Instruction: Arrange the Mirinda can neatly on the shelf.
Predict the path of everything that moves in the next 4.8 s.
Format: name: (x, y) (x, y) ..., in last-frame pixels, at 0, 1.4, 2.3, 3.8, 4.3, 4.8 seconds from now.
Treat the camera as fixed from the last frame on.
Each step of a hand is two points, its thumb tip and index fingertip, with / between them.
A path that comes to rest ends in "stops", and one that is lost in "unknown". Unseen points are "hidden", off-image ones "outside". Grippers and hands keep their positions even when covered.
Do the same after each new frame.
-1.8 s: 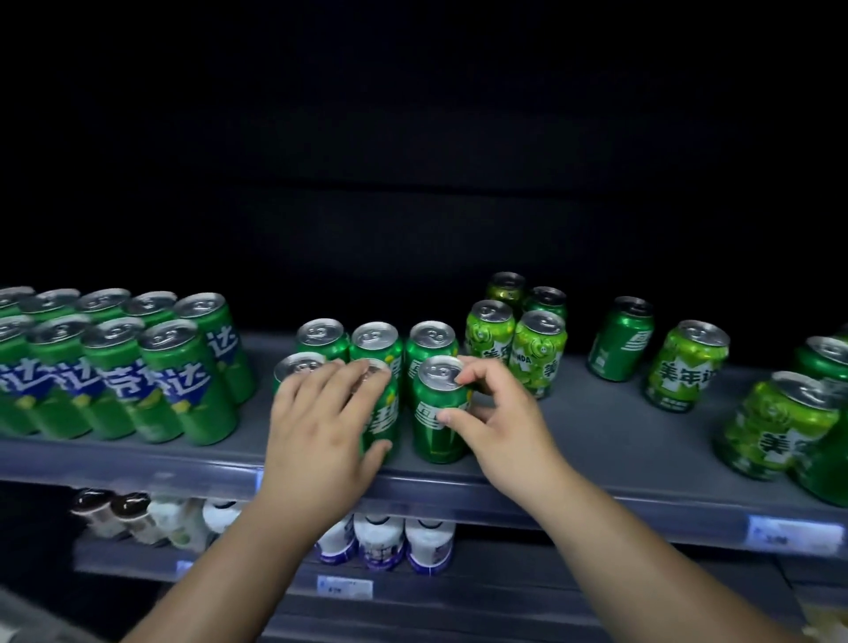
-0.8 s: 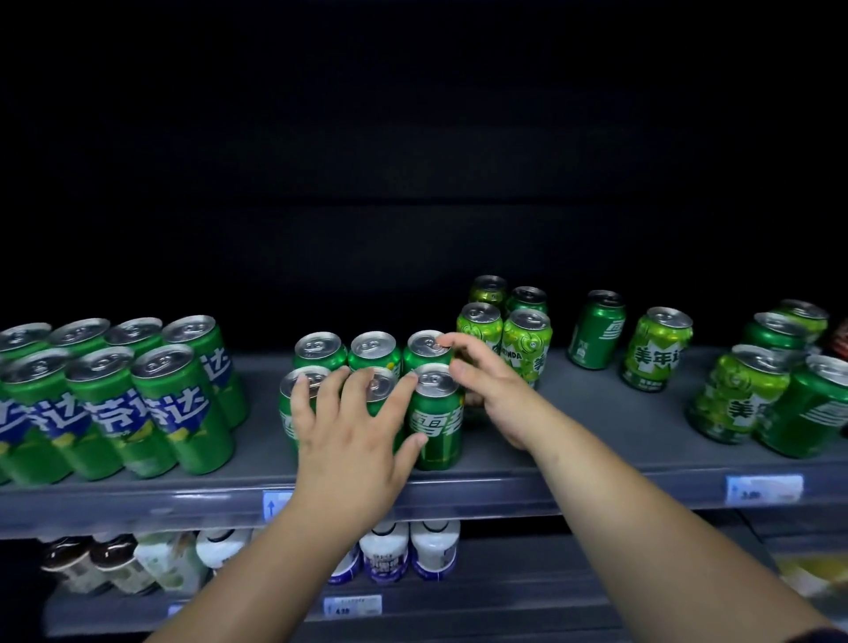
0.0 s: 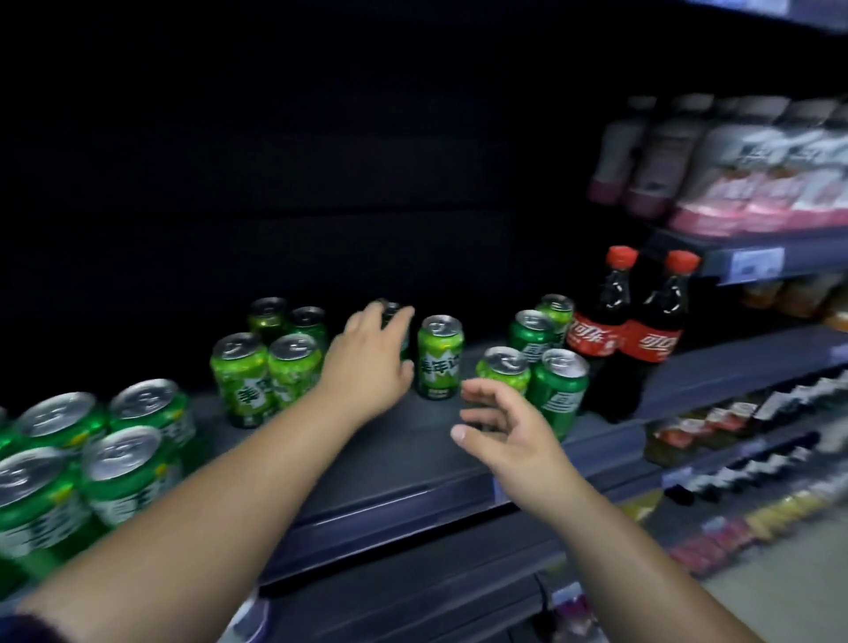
green Sprite can: (391, 325) (239, 410) stops
green Sprite can: (558, 391) (345, 438) (251, 454) (215, 469) stops
green Sprite can: (307, 325) (307, 325) (307, 325) (307, 325) (318, 345) (361, 381)
left hand: (408, 364)/(405, 306) (246, 410)/(248, 361) (222, 392)/(246, 359) (272, 336)/(282, 313) (330, 327)/(322, 308) (347, 367)/(382, 338)
right hand: (456, 427)/(463, 389) (335, 456)/(365, 396) (251, 489)/(266, 410) (313, 350)/(324, 324) (330, 388)/(352, 351) (368, 411)/(392, 370)

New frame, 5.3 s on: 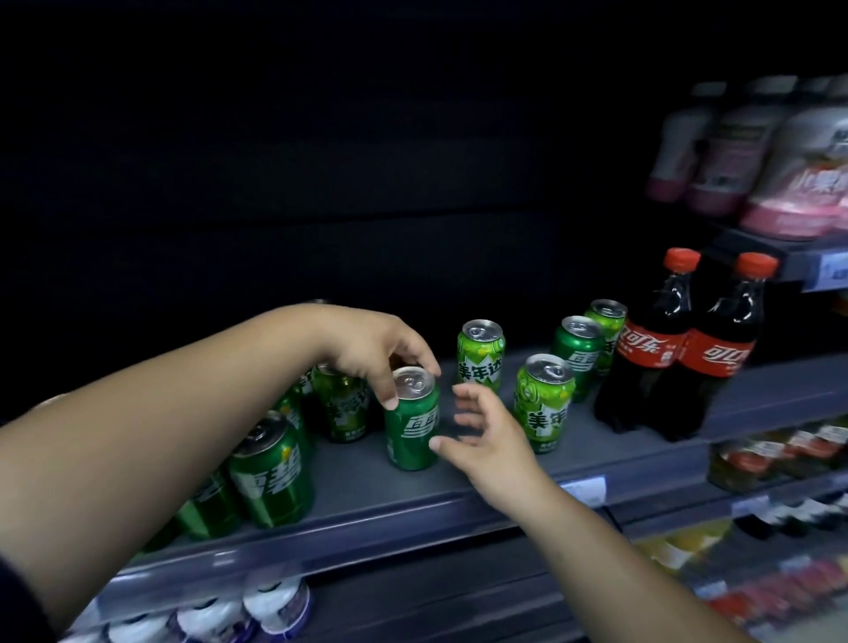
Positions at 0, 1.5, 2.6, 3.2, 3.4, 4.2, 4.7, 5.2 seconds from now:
green Sprite can: (290, 408) (286, 396) (268, 394) stops
green Sprite can: (412, 419) (347, 416) (319, 384) stops
green Sprite can: (578, 354) (578, 354) (578, 354) (578, 358) (573, 321) (351, 448) (339, 451) (336, 455)
left hand: (389, 407)/(434, 373) (278, 399)/(291, 372) (561, 406)/(567, 348) (594, 364)/(588, 315) (586, 328)/(578, 274) (280, 500)/(271, 422) (270, 499)/(259, 423) (315, 495)/(302, 361)
right hand: (428, 440)/(452, 387) (339, 443)/(361, 386) (662, 379)/(688, 349) (577, 432)/(594, 390) (596, 408)/(622, 369) (333, 477)/(354, 395) (324, 483)/(343, 403) (320, 493)/(348, 393)

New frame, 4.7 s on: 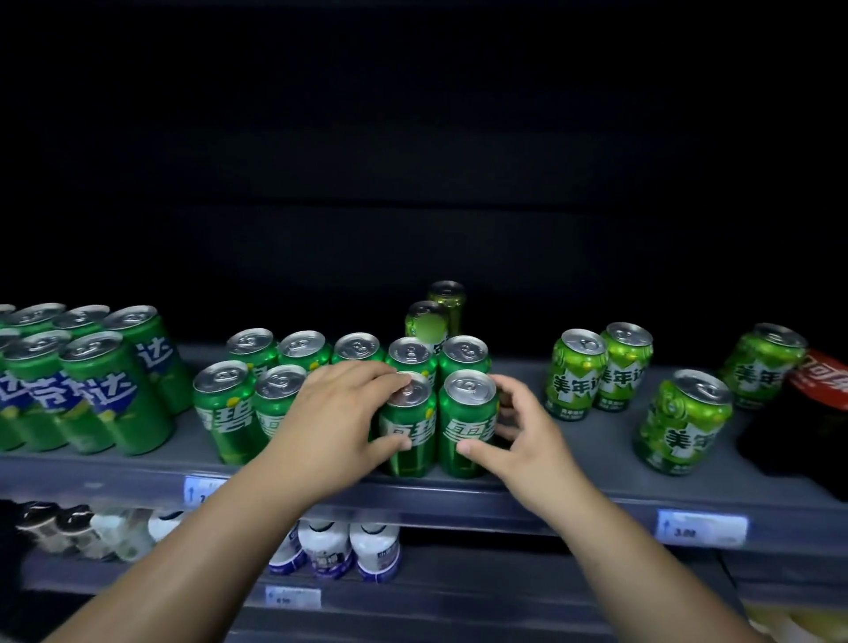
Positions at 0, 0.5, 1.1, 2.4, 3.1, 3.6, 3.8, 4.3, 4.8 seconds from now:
green Sprite can: (408, 424) (375, 411) stops
green Sprite can: (468, 423) (469, 426) (469, 425) (462, 424) (436, 422) stops
lime-green Mirinda can: (575, 374) (575, 374) (575, 374) (575, 374) (575, 374) (575, 374) (575, 374) (577, 372) (562, 402)
lime-green Mirinda can: (682, 422) (682, 422) (682, 422) (682, 422) (682, 422) (682, 422) (682, 422) (687, 422) (646, 411)
left hand: (411, 450)/(405, 382) (451, 456)/(448, 334) (471, 460)/(476, 343) (423, 451)/(431, 341) (394, 451)/(405, 339) (527, 426)/(538, 354) (630, 445)/(636, 384) (605, 398)/(546, 337) (596, 423)/(562, 363)
right hand: (454, 449)/(479, 379) (458, 456)/(485, 371) (460, 460)/(479, 383) (426, 445)/(485, 345) (396, 446)/(455, 346) (524, 432)/(547, 377) (648, 437)/(672, 404) (674, 446)/(710, 390) (646, 441)/(665, 387)

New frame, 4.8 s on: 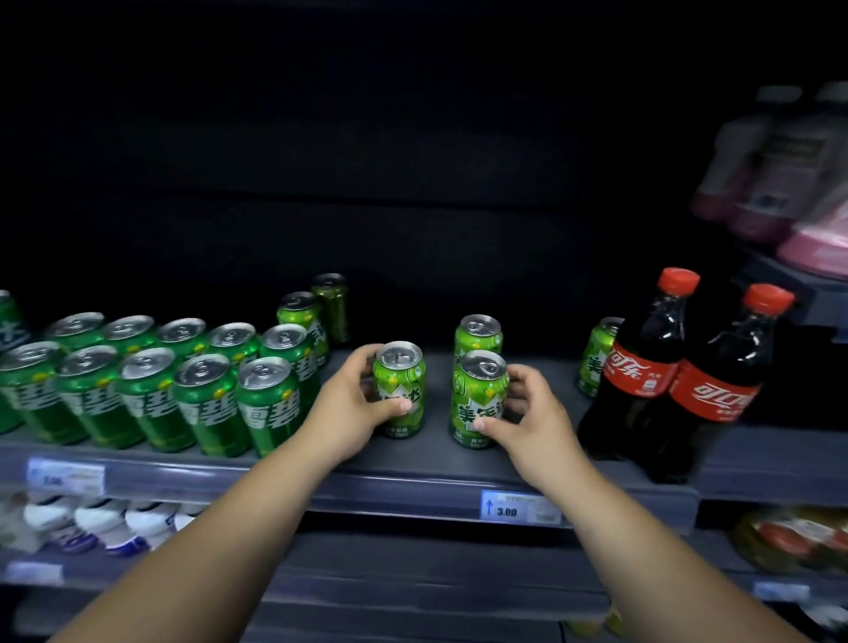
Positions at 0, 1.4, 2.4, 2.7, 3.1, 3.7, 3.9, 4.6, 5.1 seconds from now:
lime-green Mirinda can: (302, 322) hidden (287, 319) (288, 318) (286, 284) (387, 386) (408, 416) (412, 416) (390, 419)
lime-green Mirinda can: (399, 388) (383, 366) stops
lime-green Mirinda can: (331, 306) (331, 306) (329, 317) (330, 315) (337, 279) (467, 355) (479, 405) (474, 425) (448, 424)
lime-green Mirinda can: (478, 398) (434, 373) stops
left hand: (418, 407)/(400, 351) (314, 318)/(292, 288) (282, 330)/(300, 293) (282, 330)/(302, 288) (283, 291)/(299, 243) (396, 396)/(404, 328) (425, 428)/(419, 357) (414, 419)/(403, 369) (383, 421)/(387, 374)
right hand: (476, 426)/(497, 375) (353, 308)/(368, 271) (329, 316)/(321, 275) (318, 325)/(321, 283) (327, 287)/(329, 231) (473, 365)/(475, 285) (483, 416)/(480, 342) (477, 432)/(487, 380) (457, 429)/(455, 372)

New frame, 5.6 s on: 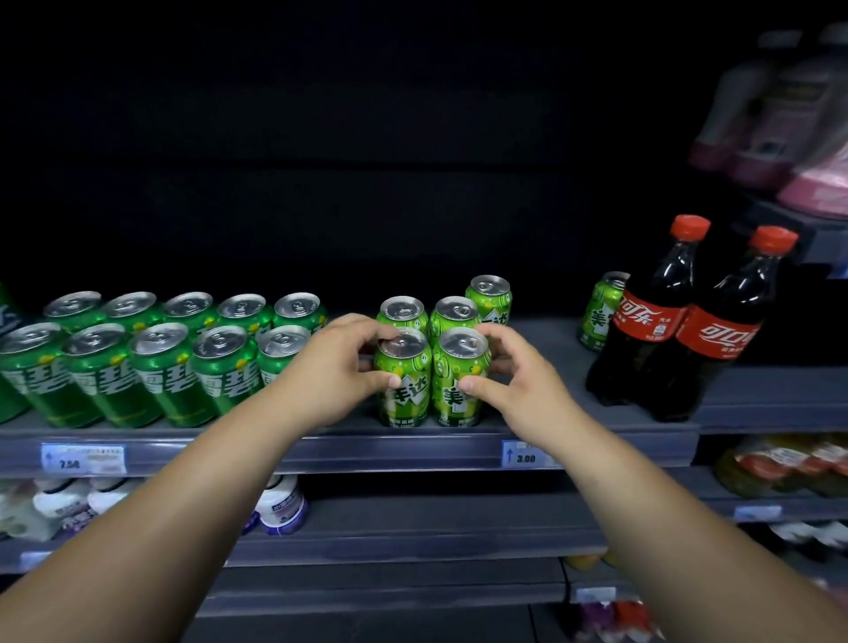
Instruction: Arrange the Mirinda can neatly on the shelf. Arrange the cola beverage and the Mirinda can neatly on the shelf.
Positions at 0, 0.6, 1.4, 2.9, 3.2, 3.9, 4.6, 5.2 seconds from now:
lime-green Mirinda can: (403, 378) (406, 377) (393, 404) (405, 378) stops
lime-green Mirinda can: (489, 301) (489, 301) (489, 301) (501, 313) (486, 319) (499, 353) (499, 334) (499, 334)
Coca-Cola bottle with red cap: (648, 314) (648, 314) (648, 314) (648, 314) (648, 314) (648, 314) (676, 310) (602, 318)
Coca-Cola bottle with red cap: (717, 330) (717, 330) (717, 330) (717, 330) (717, 330) (717, 330) (732, 329) (650, 329)
left hand: (399, 377)/(403, 331) (436, 395)/(422, 291) (463, 387)/(447, 297) (526, 321)/(520, 260) (500, 319)/(497, 275) (535, 349)/(545, 286) (739, 319)/(730, 247) (628, 272)/(617, 253)
right hand: (456, 382)/(468, 329) (438, 419)/(484, 308) (416, 412)/(472, 306) (641, 374)/(664, 326) (539, 351)/(556, 310) (516, 375)/(529, 332) (712, 356)/(752, 300) (640, 359)/(638, 307)

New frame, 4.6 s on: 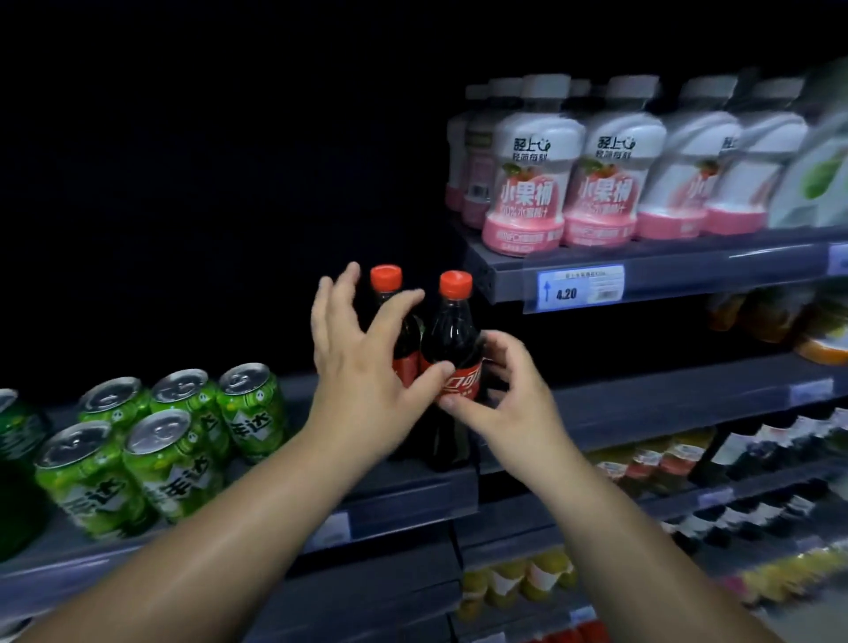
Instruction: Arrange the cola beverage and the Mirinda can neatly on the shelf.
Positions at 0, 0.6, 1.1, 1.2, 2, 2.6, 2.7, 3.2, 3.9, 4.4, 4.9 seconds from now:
lime-green Mirinda can: (93, 481) (93, 481) (93, 481) (93, 481) (93, 481) (93, 481) (93, 481) hidden hidden hidden (76, 524)
lime-green Mirinda can: (253, 412) (253, 412) (253, 412) (253, 412) (253, 412) (253, 412) (253, 412) (253, 412) (253, 412) (253, 412) (185, 401)
lime-green Mirinda can: (402, 349) (402, 349) (404, 354) (404, 355) (432, 411) (491, 415) (469, 431) (291, 441) (270, 447) (260, 450) (260, 451)
Coca-Cola bottle with red cap: (395, 361) (311, 382) (284, 387) (281, 388) (306, 385) (370, 368) stops
Coca-Cola bottle with red cap: (452, 373) (374, 384) (351, 380) (349, 380) (371, 378) (432, 367) stops
left hand: (443, 365)/(417, 294) (328, 329)/(315, 310) (340, 382)/(239, 308) (351, 411)/(232, 332) (389, 463)/(305, 401) (432, 457)/(355, 383) (405, 464)/(318, 389) (170, 482)/(145, 431) (160, 488)/(159, 421) (134, 486)/(121, 389) (131, 503)/(162, 383)
right hand: (436, 404)/(466, 341) (363, 418)/(377, 358) (398, 370)/(426, 314) (384, 374)/(417, 309) (410, 443)/(432, 365) (465, 444)/(491, 366) (445, 472)/(466, 383) (238, 495)/(295, 391) (240, 501)/(259, 431) (195, 504)/(264, 390) (200, 486)/(224, 390)

